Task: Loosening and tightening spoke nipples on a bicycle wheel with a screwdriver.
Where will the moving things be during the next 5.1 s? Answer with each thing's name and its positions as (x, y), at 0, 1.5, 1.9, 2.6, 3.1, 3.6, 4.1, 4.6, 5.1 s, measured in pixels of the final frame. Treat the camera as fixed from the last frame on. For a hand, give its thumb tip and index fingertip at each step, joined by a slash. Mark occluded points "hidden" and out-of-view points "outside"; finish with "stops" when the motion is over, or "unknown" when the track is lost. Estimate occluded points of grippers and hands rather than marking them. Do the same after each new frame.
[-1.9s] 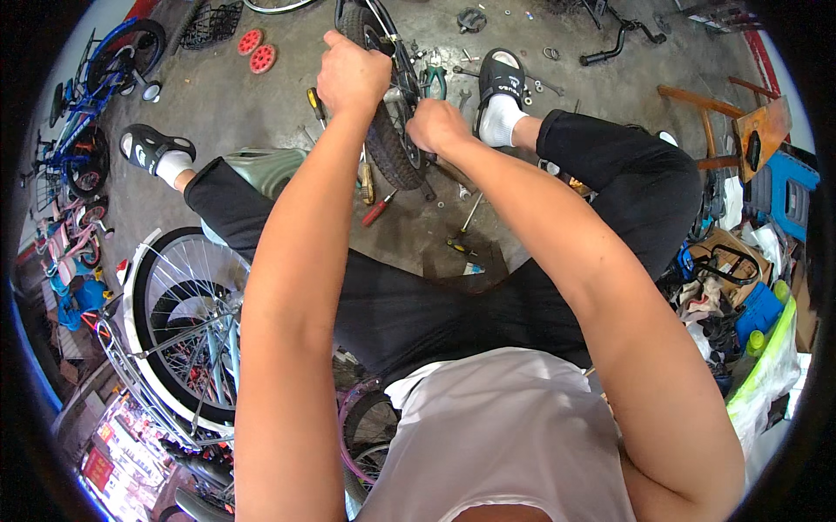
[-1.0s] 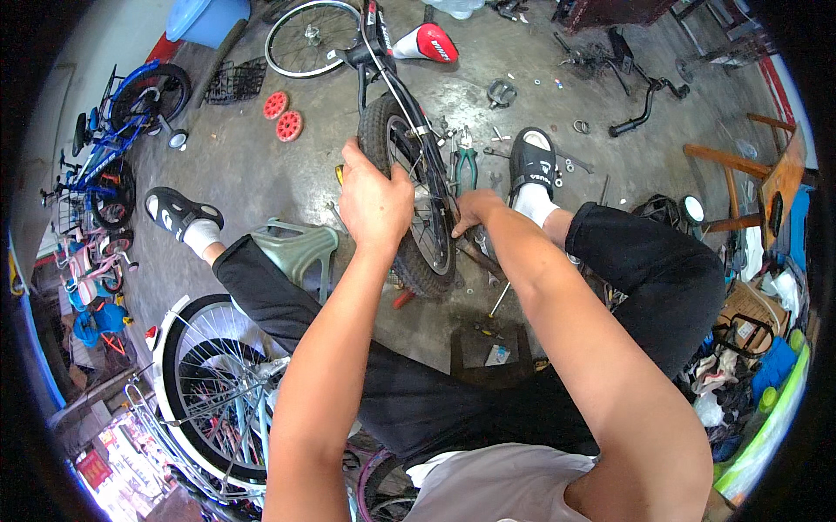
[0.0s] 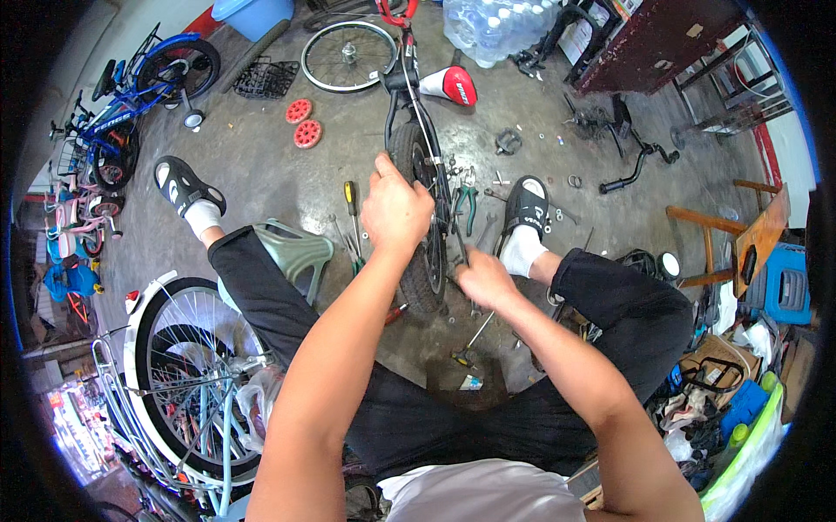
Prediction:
silver combination wrench: (461, 245) (460, 230) (461, 237) (462, 246) (459, 251) (454, 241) (459, 230) stops
right hand: (463, 268)/(467, 261) (448, 224)/(458, 234) (442, 227)/(452, 243) (461, 258)/(466, 256) (458, 270)/(463, 262) (449, 256)/(450, 259) (462, 247)/(467, 246) (456, 249)/(460, 250) (455, 246)/(460, 248)

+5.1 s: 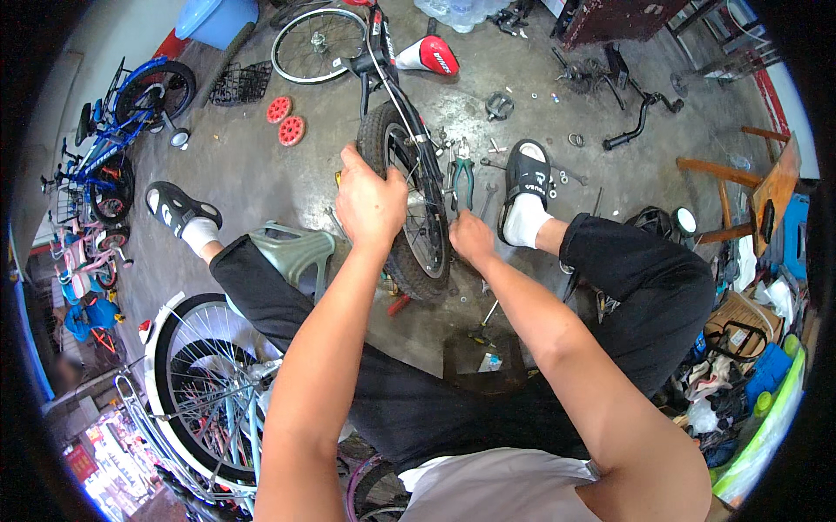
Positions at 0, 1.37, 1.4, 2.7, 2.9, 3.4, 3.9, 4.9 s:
silver combination wrench: (455, 206) (465, 259) stops
right hand: (455, 224)/(461, 225) (442, 181)/(455, 193) (443, 181)/(455, 192) (442, 183)/(446, 192) stops

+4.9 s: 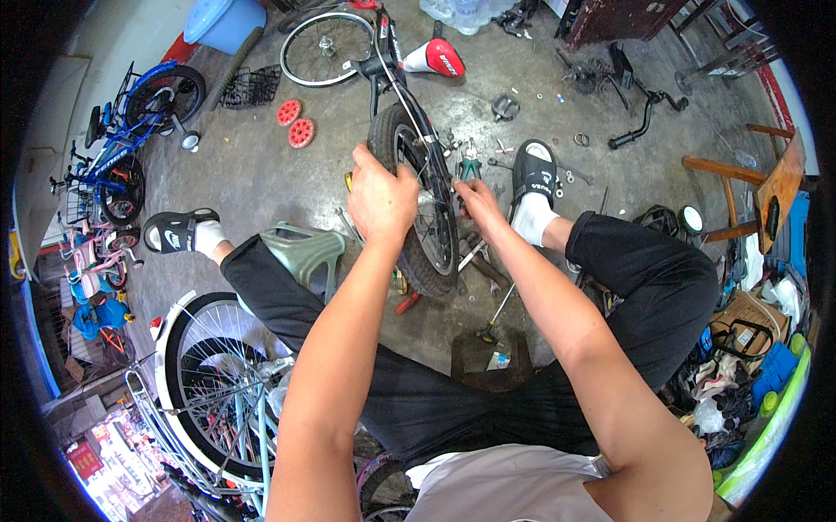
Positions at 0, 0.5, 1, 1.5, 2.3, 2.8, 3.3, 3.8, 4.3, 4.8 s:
left hand: (397, 169)/(359, 149) (397, 169)/(359, 150) (395, 169)/(357, 151) (395, 169)/(360, 151) (397, 166)/(360, 149) (396, 166)/(359, 148) (396, 167)/(359, 149) (400, 165)/(364, 150) (400, 165)/(365, 149) (423, 153)/(373, 136)
right hand: (453, 184)/(456, 191) (449, 182)/(456, 199) (451, 183)/(456, 198) (450, 183)/(457, 191) (461, 191)/(462, 183) (458, 194)/(462, 196) (461, 187)/(465, 187) (465, 188)/(469, 189) (470, 196)/(470, 185) (441, 126)/(445, 97)

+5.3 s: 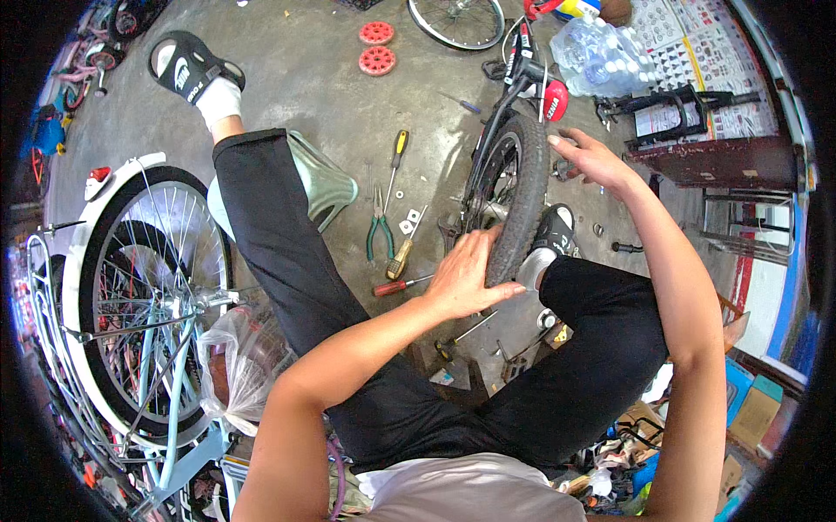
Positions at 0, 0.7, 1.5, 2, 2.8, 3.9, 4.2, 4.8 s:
small bicycle wheel with black knobby tire: (507, 206) (504, 203) (508, 214) (506, 215) (498, 215) (482, 237) (483, 241) (487, 248)
left hand: (517, 292)/(495, 227) (522, 293)/(509, 229) (511, 311)/(482, 279) (500, 294)/(479, 241) (501, 278)/(487, 249) (477, 330)/(471, 303) (480, 334)/(472, 309) (483, 362)/(470, 330)
right hand: (550, 138)/(564, 135) (538, 113)/(533, 129) (535, 114)/(542, 122) (558, 127)/(557, 130) (523, 144)/(510, 153) (542, 122)/(521, 137) (537, 123)/(515, 140) (542, 119)/(521, 136)

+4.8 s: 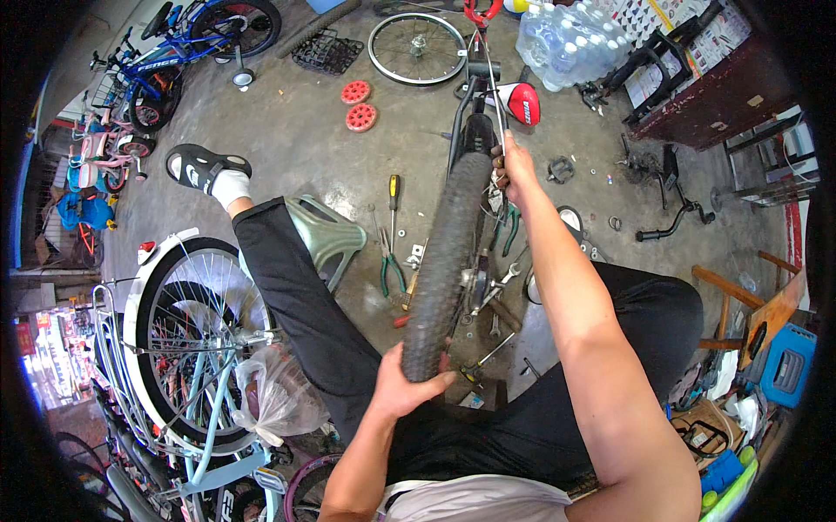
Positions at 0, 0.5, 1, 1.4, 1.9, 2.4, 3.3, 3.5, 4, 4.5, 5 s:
small bicycle wheel with black knobby tire: (447, 268) (336, 258) (403, 235) (396, 229) (392, 224) (392, 222) (391, 220) (391, 220) (386, 221) (388, 220) (391, 216)
black bicycle frame with red and white saddle: (479, 94) (486, 93) (490, 100) (493, 102) (499, 103) (474, 103) (478, 96) (482, 94) (515, 92) (560, 58) (585, 57)
left hand: (453, 375)/(444, 346) (307, 405)/(320, 340) (407, 252)/(406, 248) (389, 223)/(394, 229) (374, 200)/(383, 210) (371, 202)/(379, 212) (373, 203)/(381, 213) (374, 201)/(381, 212) (375, 201)/(381, 216) (376, 198)/(385, 210) (367, 205)/(377, 217)
right hand: (507, 128)/(494, 151) (515, 129)/(501, 150) (519, 138)/(503, 158) (529, 151)/(508, 155) (526, 167)/(517, 168) (496, 160)/(489, 171) (505, 151)/(488, 185) (511, 148)/(493, 181) (573, 139)/(555, 168) (617, 89)/(616, 108) (654, 98)/(653, 107)

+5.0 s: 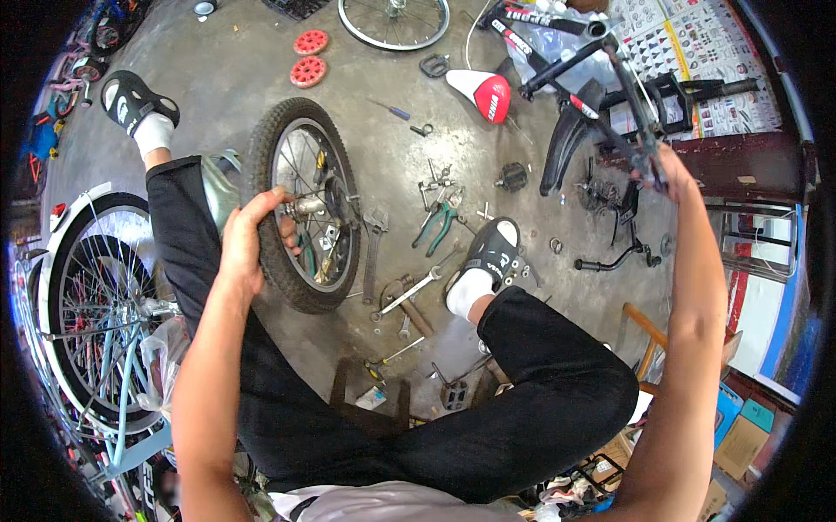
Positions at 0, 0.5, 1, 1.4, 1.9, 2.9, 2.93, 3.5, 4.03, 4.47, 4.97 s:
small bicycle wheel with black knobby tire: (303, 205) (308, 201) (309, 209) (315, 227) (385, 224) (374, 215) stops
black bicycle frame with red and white saddle: (581, 72) (562, 110) (541, 111) stops
left hand: (276, 189)/(289, 202) (272, 184)/(285, 197) (291, 186)/(301, 197) (324, 206)/(324, 216) (310, 212)/(312, 204) (338, 220)/(335, 207) (337, 219)/(334, 207) (328, 212)/(326, 219) (330, 206)/(337, 222) (330, 206)/(330, 218) (319, 209)/(321, 201)
right hand: (642, 139)/(637, 147) (612, 185)/(612, 188) (641, 183)/(637, 179) (465, 208)/(462, 185) (424, 231)/(470, 189) (375, 221)/(415, 173) (374, 221)/(414, 172) (367, 222)/(404, 174) (362, 224)/(402, 175) (371, 222)/(416, 175) (355, 217)/(399, 169)

